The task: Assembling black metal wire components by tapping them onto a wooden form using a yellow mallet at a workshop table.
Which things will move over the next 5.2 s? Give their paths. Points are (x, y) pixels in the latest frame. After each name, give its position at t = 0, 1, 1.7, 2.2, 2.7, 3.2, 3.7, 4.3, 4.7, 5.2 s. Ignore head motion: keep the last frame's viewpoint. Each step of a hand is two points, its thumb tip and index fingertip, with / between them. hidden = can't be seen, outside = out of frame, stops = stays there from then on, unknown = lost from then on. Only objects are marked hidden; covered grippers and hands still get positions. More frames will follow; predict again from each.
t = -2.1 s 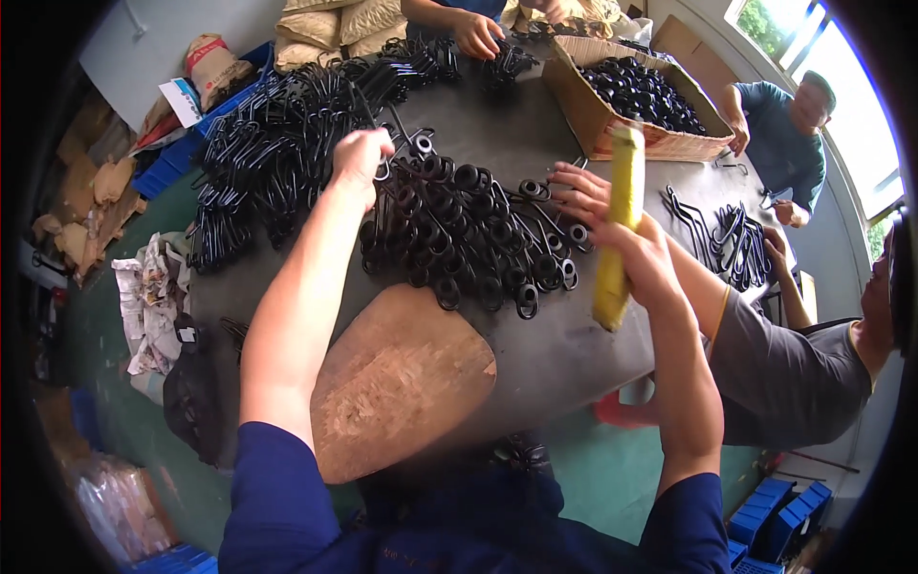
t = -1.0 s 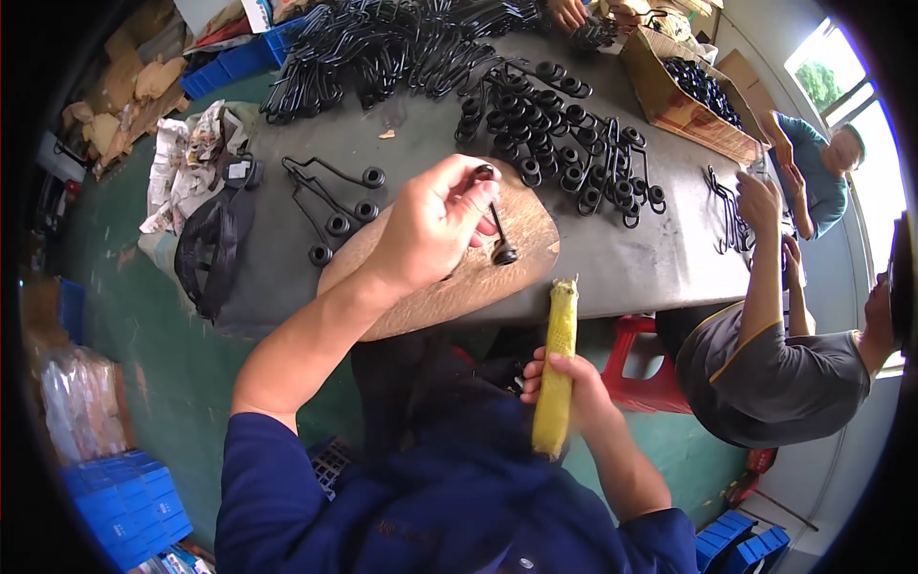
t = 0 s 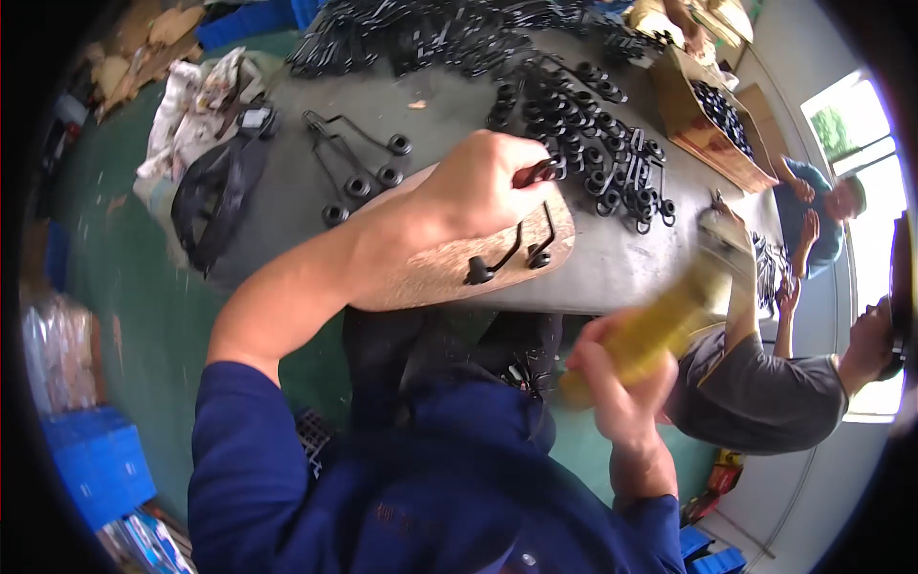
yellow mallet: (653, 327) (625, 318) (625, 309) (628, 308) (624, 309) (624, 306) (627, 308) (759, 382) (688, 358) (592, 300)
black wire hook with rollers: (522, 230) (360, 148) hidden hidden hidden hidden hidden hidden hidden hidden
black wire hook with rollers: hidden hidden hidden (578, 75) (605, 91) (635, 97) (570, 220) (516, 214) (511, 213) (448, 133)
left hand: (550, 191)/(531, 190) (320, 115)/(308, 121) (512, 71)/(511, 76) (556, 70)/(551, 58) (612, 72)/(591, 49) (654, 49)/(640, 59) (579, 174)/(591, 154) (522, 165)/(532, 145) (532, 166)/(541, 151) (426, 68)/(431, 59)
right hand: (579, 352)/(593, 333) (638, 306)/(612, 293) (631, 303)/(611, 290) (633, 305)/(613, 290) (631, 304)/(612, 288) (630, 303)/(610, 286) (628, 302)/(612, 286) (701, 376)/(728, 307) (573, 360)/(585, 334) (565, 327)/(575, 313)

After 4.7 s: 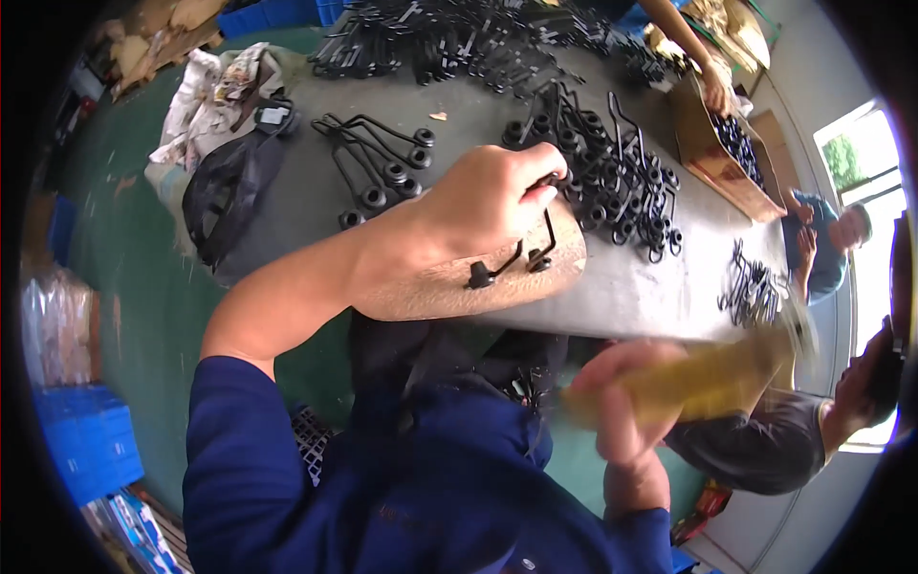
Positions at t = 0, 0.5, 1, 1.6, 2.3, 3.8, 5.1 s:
yellow mallet: (686, 385) (595, 322) (618, 313) (613, 317) (611, 312) (543, 339) (627, 321)
black wire hook with rollers: (524, 237) (463, 150) hidden hidden hidden hidden hidden
black wire hook with rollers: (627, 136) (627, 136) (627, 136) (648, 153) (594, 268) (528, 238) hidden
left hand: (547, 190)/(556, 177) (445, 84)/(450, 74) (466, 80)/(457, 63) (662, 121)/(668, 109) (586, 297)/(623, 279) (545, 193)/(532, 200) (526, 112)/(512, 89)
right hand: (576, 382)/(589, 358) (568, 347)/(578, 333) (602, 309)/(602, 308) (601, 312)/(600, 310) (599, 304)/(598, 302) (526, 381)/(533, 371) (615, 315)/(612, 322)

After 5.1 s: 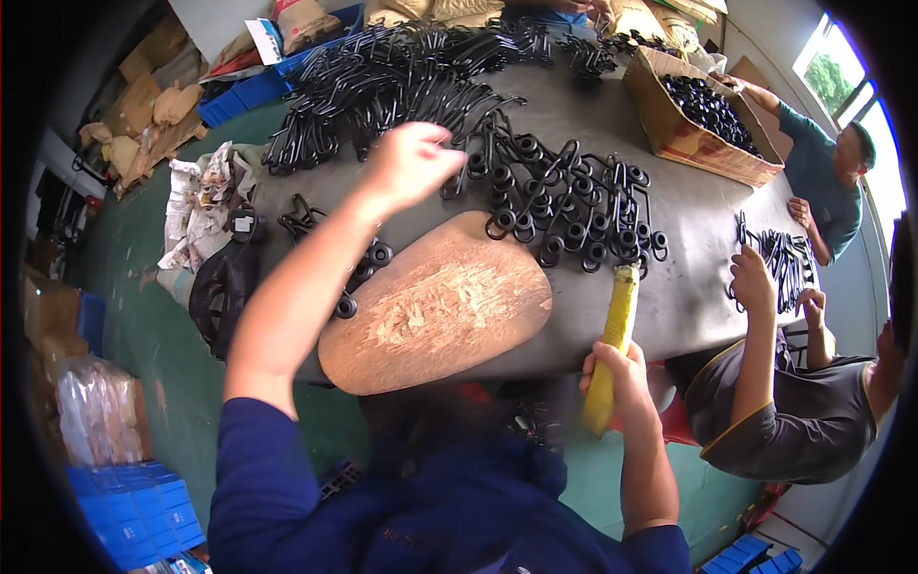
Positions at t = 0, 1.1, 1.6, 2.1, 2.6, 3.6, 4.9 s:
yellow mallet: (614, 346) (556, 377) (491, 411) (617, 350) (618, 347) (618, 345) (482, 392)
black wire hook with rollers: hidden (476, 325) (461, 309) (321, 229) hidden hidden hidden
black wire hook with rollers: hidden hidden hidden (472, 154) (472, 154) (471, 140) (460, 304)
left hand: (452, 161)/(437, 139) (494, 285)/(495, 280) (475, 258)/(456, 268) (277, 175)/(283, 186) (428, 147)/(417, 135) (498, 112)/(495, 108) (459, 260)/(444, 266)
right hand: (598, 344)/(597, 350) (529, 412)/(545, 393) (488, 437)/(500, 417) (596, 355)/(600, 349) (608, 338)/(604, 339) (605, 338)/(600, 342) (477, 435)/(491, 418)

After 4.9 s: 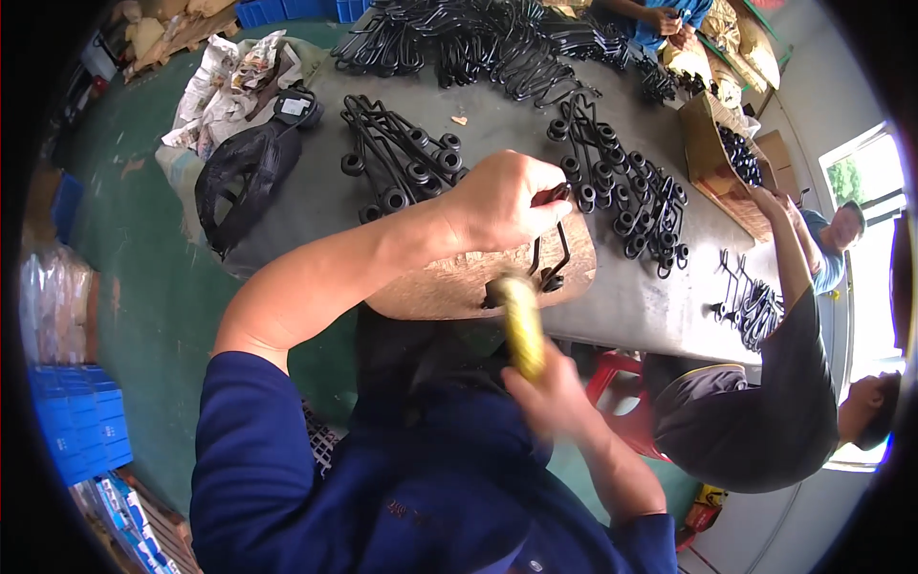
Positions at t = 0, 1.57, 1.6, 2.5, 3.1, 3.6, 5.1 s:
yellow mallet: (526, 342) (624, 328) (625, 327) (589, 335) (567, 346) (701, 345) (636, 318)
black wire hook with rollers: hidden (553, 115) (557, 114) (548, 228) (553, 230) (557, 238) (382, 117)
left hand: (562, 206)/(541, 208) (565, 109)/(560, 111) (568, 107)/(561, 109) (547, 256)/(563, 192) (549, 251)/(549, 167) (555, 215)/(565, 200) (344, 50)/(349, 61)
right hand: (515, 384)/(527, 370) (612, 324)/(607, 326) (612, 323)/(608, 325) (565, 343)/(572, 335) (545, 350)/(552, 343) (640, 362)/(657, 333) (618, 328)/(632, 329)

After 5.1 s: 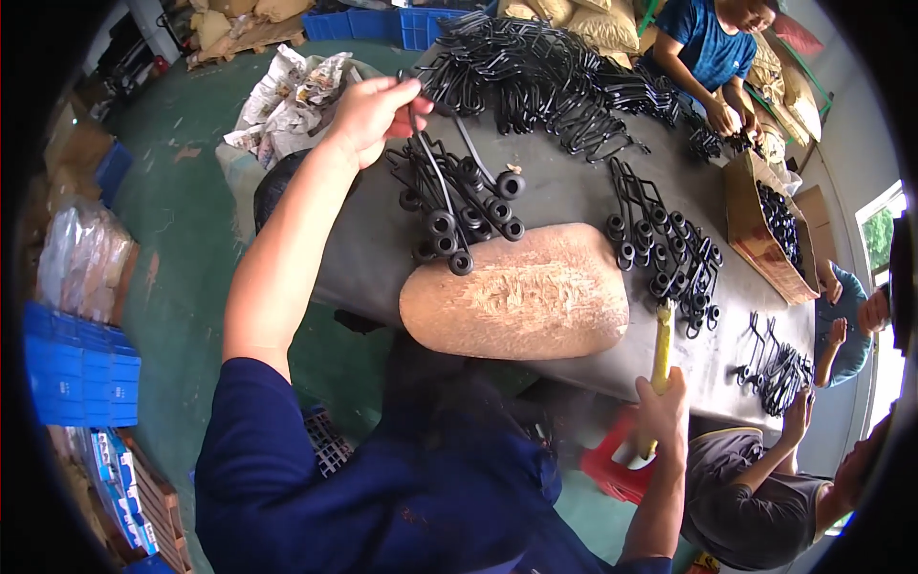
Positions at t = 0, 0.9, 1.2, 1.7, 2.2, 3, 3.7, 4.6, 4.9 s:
yellow mallet: (660, 373) (659, 356) (657, 354) (662, 355) (670, 346) hidden hidden hidden hidden
bunch of black wire hooks with rollers: (456, 205) (469, 196) (483, 184) (244, 347) (276, 502) (300, 506) hidden hidden hidden
left hand: (418, 86)/(422, 97) (438, 146)/(448, 161) (438, 133)/(449, 137) (200, 290)/(207, 281) (250, 495)/(247, 491) (288, 510)/(281, 510) (353, 461)/(347, 458) (390, 450)/(380, 455) (398, 441)/(384, 444)
right hand: (642, 380)/(655, 383) (655, 371)/(667, 366) (654, 369)/(666, 364) (660, 358)/(671, 354) (668, 343)/(680, 336) (679, 235)/(685, 234) (327, 284)/(319, 280) (342, 244)/(345, 240) (344, 241)/(348, 237)

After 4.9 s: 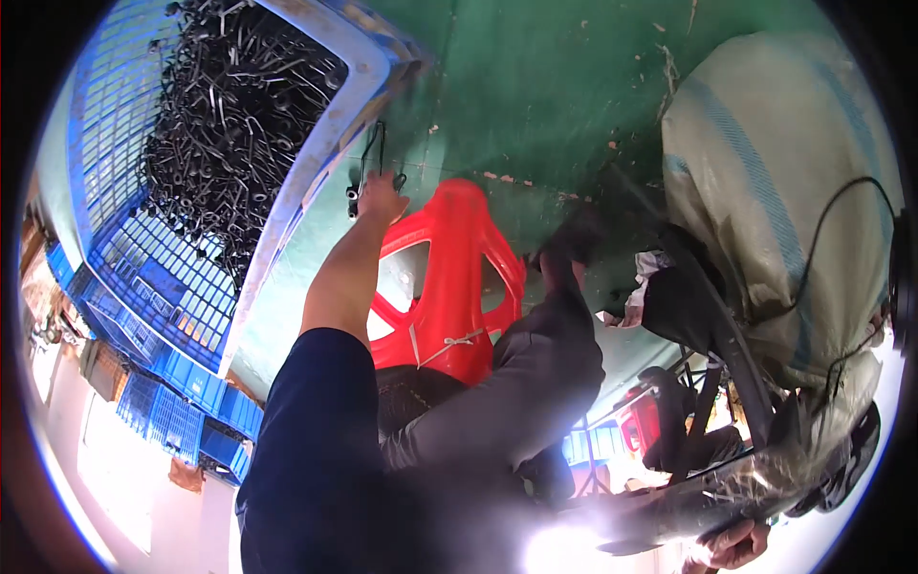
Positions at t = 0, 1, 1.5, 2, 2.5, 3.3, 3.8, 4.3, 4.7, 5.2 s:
pair of black wire hooks with rollers: (374, 169) (415, 157) (387, 228) (85, 166) hidden hidden hidden hidden hidden hidden
left hand: (404, 200)/(389, 171) (413, 183)/(408, 170) (369, 262)/(371, 226) (88, 238)/(87, 217) (475, 401)/(479, 367) (636, 561)/(640, 562) (568, 557)/(584, 555) (557, 564)/(566, 561) (572, 560)/(571, 556) (579, 554)/(583, 549)
right hand: (763, 475)/(763, 475) (759, 505)/(757, 507) (767, 475)/(761, 482) (779, 449)/(772, 457) (753, 492)/(757, 490) (564, 559)/(580, 548) (554, 556)/(575, 551) (534, 573)/(567, 564) outside/(572, 567) (540, 553)/(558, 537)

